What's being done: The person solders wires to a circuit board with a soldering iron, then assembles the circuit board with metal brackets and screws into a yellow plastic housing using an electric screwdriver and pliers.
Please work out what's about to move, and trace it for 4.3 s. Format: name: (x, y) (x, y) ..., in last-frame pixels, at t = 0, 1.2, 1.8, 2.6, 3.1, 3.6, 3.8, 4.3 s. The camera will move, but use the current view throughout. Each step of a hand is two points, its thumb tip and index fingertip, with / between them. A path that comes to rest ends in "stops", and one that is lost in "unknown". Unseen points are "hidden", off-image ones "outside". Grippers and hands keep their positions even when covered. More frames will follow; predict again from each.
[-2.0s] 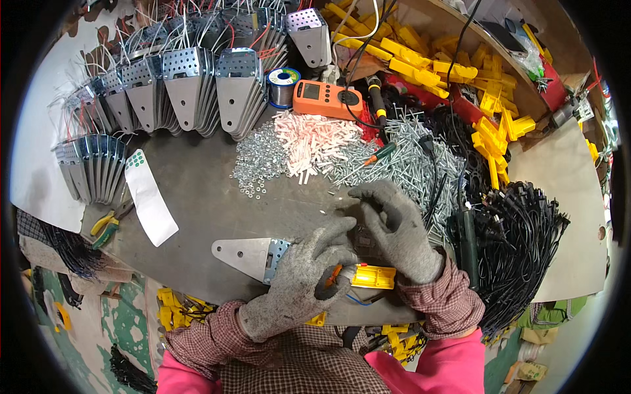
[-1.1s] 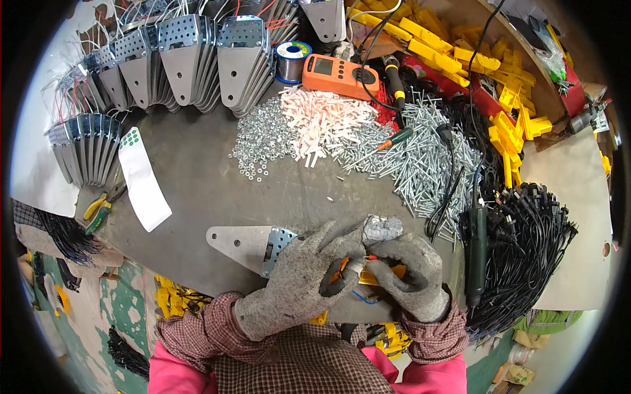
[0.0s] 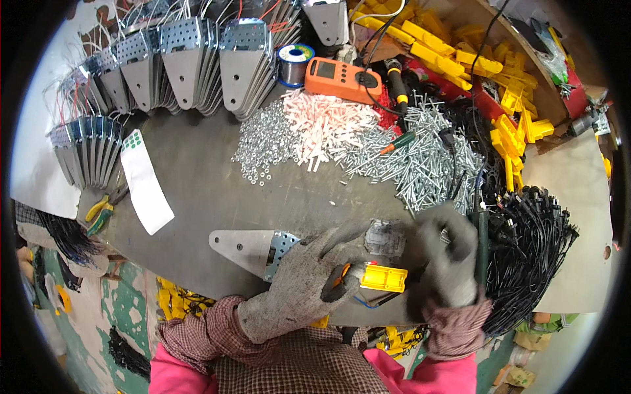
black and yellow soldering iron: (395, 78) (442, 191) (448, 190) (442, 198) (440, 200) (444, 197) (482, 186) (383, 201)
left hand: (354, 275)/(362, 254) (351, 278)/(357, 263) (354, 283)/(360, 263) (356, 283)/(363, 265) (354, 284)/(365, 266) (354, 280)/(363, 263) (352, 276)/(361, 256) (361, 259)/(361, 240)
right hand: (419, 231)/(419, 220) (467, 154)/(449, 162) (470, 155)/(451, 158) (467, 154)/(451, 162) (467, 156)/(451, 164) (473, 151)/(458, 163) (530, 168)/(503, 163) (385, 269)/(386, 249)

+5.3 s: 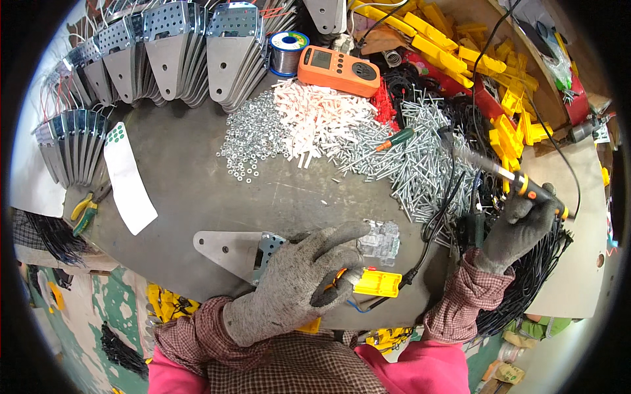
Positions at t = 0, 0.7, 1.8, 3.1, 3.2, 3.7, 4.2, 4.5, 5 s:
black and yellow soldering iron: (522, 184) (365, 196) (362, 204) (358, 208) (359, 207) (364, 204) (486, 202) (459, 195) (437, 202)
left hand: (348, 280)/(362, 261) (350, 262)/(349, 243) (345, 265)/(343, 250) (344, 273)/(345, 256) (343, 272)/(343, 255) (345, 271)/(345, 257) (340, 287)/(346, 272) (337, 290)/(341, 269) (331, 280)/(330, 261)
right hand: (552, 201)/(541, 182) (368, 265)/(363, 244) (368, 267)/(364, 248) (366, 268)/(369, 250) (366, 271)/(371, 254) (360, 267)/(371, 252) (501, 196)/(503, 182) (494, 166)/(472, 165) (470, 165)/(447, 170)

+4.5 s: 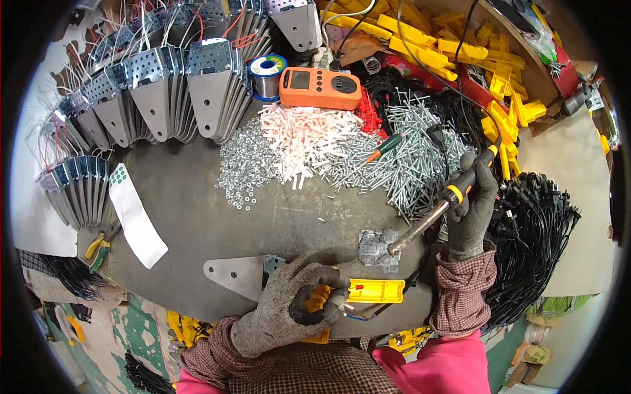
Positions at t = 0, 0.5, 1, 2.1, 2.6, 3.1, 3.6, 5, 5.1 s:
black and yellow soldering iron: (455, 193) (432, 203) (427, 207) (369, 220) (365, 223) (368, 219) (363, 221) (358, 217) (357, 217)
left hand: (342, 301)/(342, 281) (335, 292)/(332, 274) (339, 292)/(337, 265) (349, 287)/(349, 268) stops
right hand: (486, 159)/(464, 160) (461, 161)/(440, 170) (455, 166)/(436, 170) (369, 289)/(382, 270) (369, 289)/(370, 275) (378, 280)/(368, 260) (371, 280)/(369, 267) (374, 279)/(369, 259) (373, 281)/(369, 260)

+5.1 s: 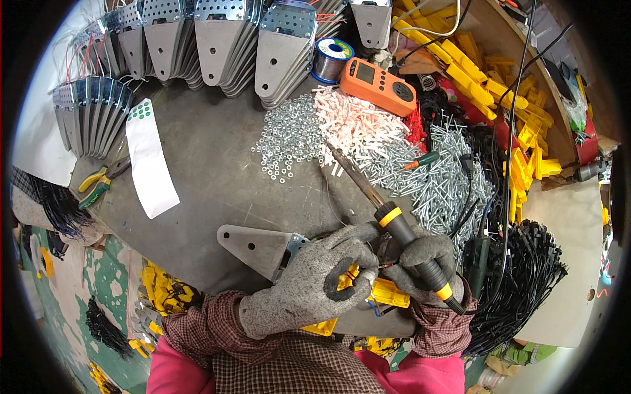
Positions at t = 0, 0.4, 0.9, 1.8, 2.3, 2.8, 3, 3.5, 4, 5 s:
black and yellow soldering iron: (390, 217) (388, 219) (486, 225) (450, 191) (453, 190) (458, 195) (456, 194) (459, 195) (476, 193) (478, 192)
left hand: (369, 280)/(373, 263) (369, 278)/(372, 261) (366, 289)/(369, 273) (367, 290)/(373, 277) (369, 285)/(372, 274) stops
right hand: (391, 281)/(392, 260) (386, 283)/(389, 262) (519, 197)/(500, 198) (475, 142)/(452, 150) (478, 137)/(453, 139) (484, 139)/(458, 144) (483, 138)/(458, 142) (486, 137)/(460, 142) (509, 138)/(483, 140) (513, 141)/(485, 143)

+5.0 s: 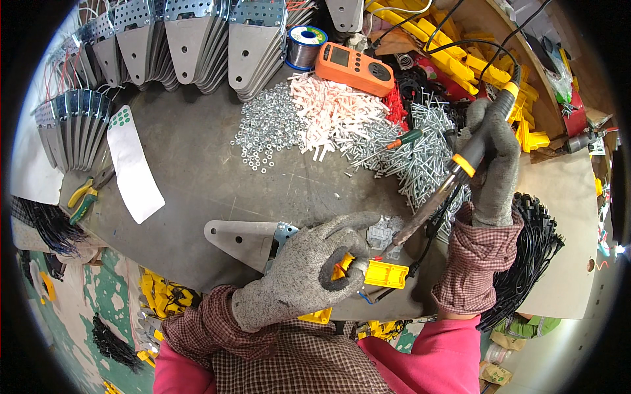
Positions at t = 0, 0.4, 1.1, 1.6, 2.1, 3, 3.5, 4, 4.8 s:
black and yellow soldering iron: (464, 164) (484, 142) (406, 81) (410, 74) stops
yellow plastic housing with metal bracket and wires: (375, 273) (373, 273) (365, 274) (368, 271) (363, 272) (367, 272) (364, 278) (336, 264) (332, 255)
thin strand of solder wire: hidden hidden hidden hidden (344, 195) (331, 183) (264, 170) (202, 160) (202, 160)
left hand: (359, 271)/(362, 254) (355, 262)/(360, 249) (354, 264)/(355, 250) (354, 259)/(355, 247) (344, 263)/(344, 250) (355, 266)/(360, 248) (355, 270)/(354, 235) (357, 268)/(360, 245) (310, 284)/(343, 268)
right hand: (497, 111)/(469, 116) (509, 160)/(501, 141) (407, 103)/(413, 74) (417, 192)/(411, 173) (382, 216)/(369, 222) (406, 202)/(394, 187) (193, 164)/(191, 130) (372, 285)/(363, 264) (363, 267)/(355, 262)

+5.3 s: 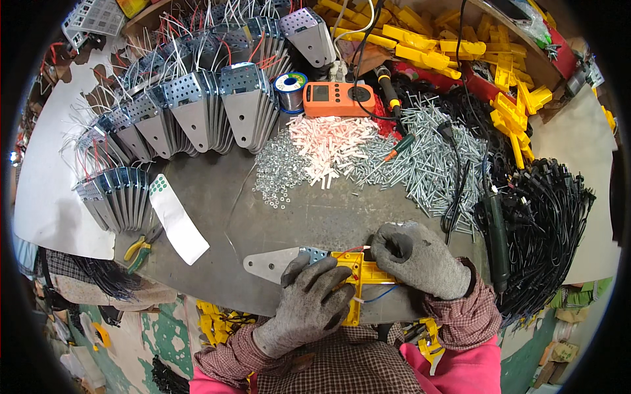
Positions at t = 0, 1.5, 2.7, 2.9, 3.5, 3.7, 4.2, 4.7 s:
yellow plastic housing with metal bracket and wires: (355, 270) (365, 276) (355, 246) (351, 246) (353, 248) (342, 244) (330, 277) (348, 244)
green and orange screwdriver: (397, 150) (397, 150) (382, 249) (373, 243) (373, 246) (368, 255) (393, 183) (406, 133)
left hand: (341, 306)/(350, 286) (343, 284)/(358, 259) (345, 287)/(347, 261) (342, 288)/(347, 263) (344, 291)/(346, 264) (343, 289)/(347, 263) (424, 189)/(418, 118) (329, 265)/(334, 246)
right hand: (379, 250)/(382, 243) (371, 254)/(371, 246) (375, 263)/(382, 249) (361, 257)/(366, 241) (367, 257)/(360, 244) (356, 276)/(347, 257) (330, 237)/(328, 175) (426, 272)/(425, 252)

